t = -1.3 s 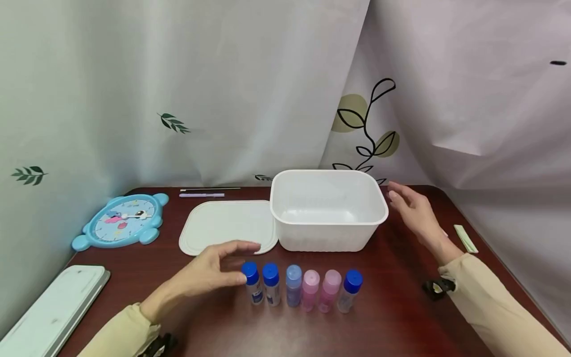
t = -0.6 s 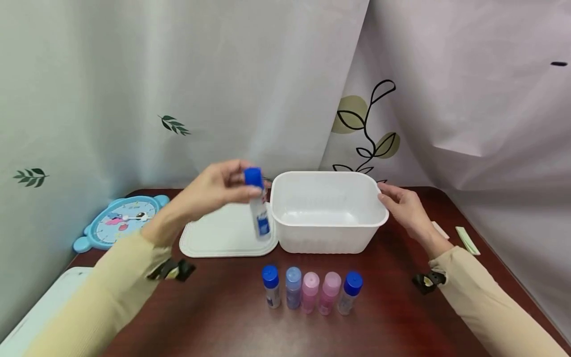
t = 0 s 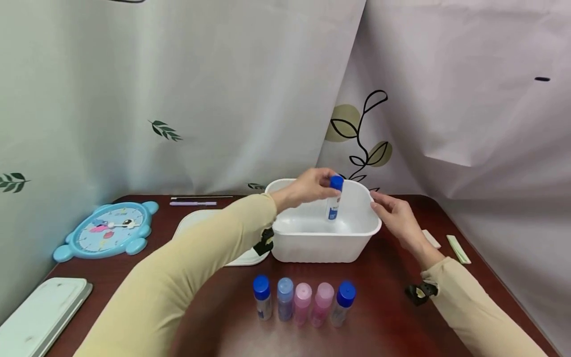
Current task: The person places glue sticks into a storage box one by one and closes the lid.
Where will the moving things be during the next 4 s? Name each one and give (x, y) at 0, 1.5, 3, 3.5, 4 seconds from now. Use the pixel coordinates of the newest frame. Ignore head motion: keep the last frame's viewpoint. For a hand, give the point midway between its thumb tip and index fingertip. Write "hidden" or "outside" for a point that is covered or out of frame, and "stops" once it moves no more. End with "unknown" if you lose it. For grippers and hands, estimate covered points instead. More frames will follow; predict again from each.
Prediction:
clear glue stick with dark blue cap: (334, 197) (344, 212) stops
clear glue stick with dark blue cap: (263, 297) (263, 297) (261, 280) (284, 199) (323, 201)
left hand: (337, 189) (343, 195) (260, 269) (279, 180) (324, 191)

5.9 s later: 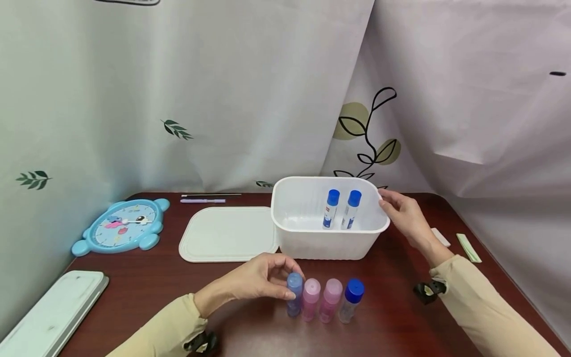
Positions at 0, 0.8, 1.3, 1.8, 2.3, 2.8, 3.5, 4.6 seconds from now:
translucent light blue glue stick: (294, 295) (343, 205) (356, 216) (354, 218) stops
translucent pink glue stick: (310, 299) (310, 299) (310, 299) (310, 299) (310, 299) (309, 299) (321, 193) (332, 216)
left hand: (294, 291) (344, 194) (359, 214) (357, 217) (319, 263) (311, 300) (319, 182) (334, 218)

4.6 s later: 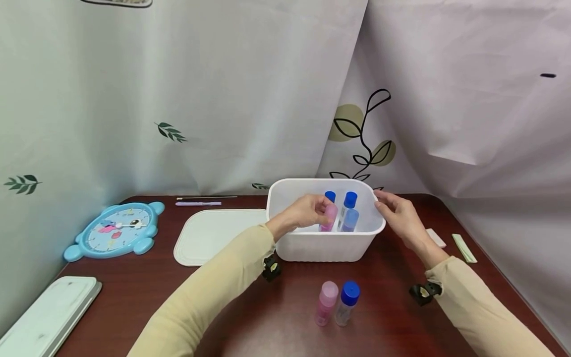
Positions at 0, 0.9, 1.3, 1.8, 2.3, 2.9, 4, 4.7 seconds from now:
translucent pink glue stick: (326, 302) (326, 302) (326, 304) (323, 292) (306, 197) (305, 201) (305, 209) (304, 204)
left hand: (330, 220) (326, 244) (328, 299) (325, 283) (299, 179) (304, 187) (305, 201) (329, 232)

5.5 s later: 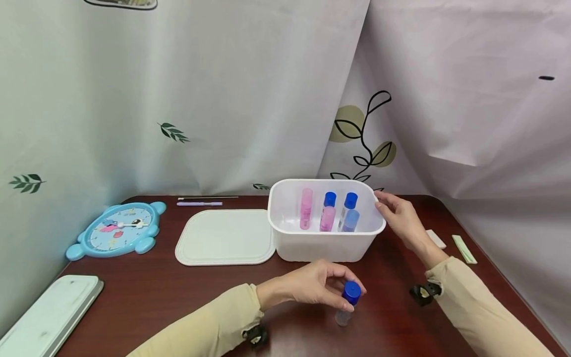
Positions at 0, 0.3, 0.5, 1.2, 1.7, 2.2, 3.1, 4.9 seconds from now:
clear glue stick with dark blue cap: (347, 303) (345, 287) (333, 241) (308, 211) (308, 218) (307, 219) stops
left hand: (356, 306) (353, 281) (337, 231) (310, 205) (311, 218) (310, 219) (178, 223) unknown

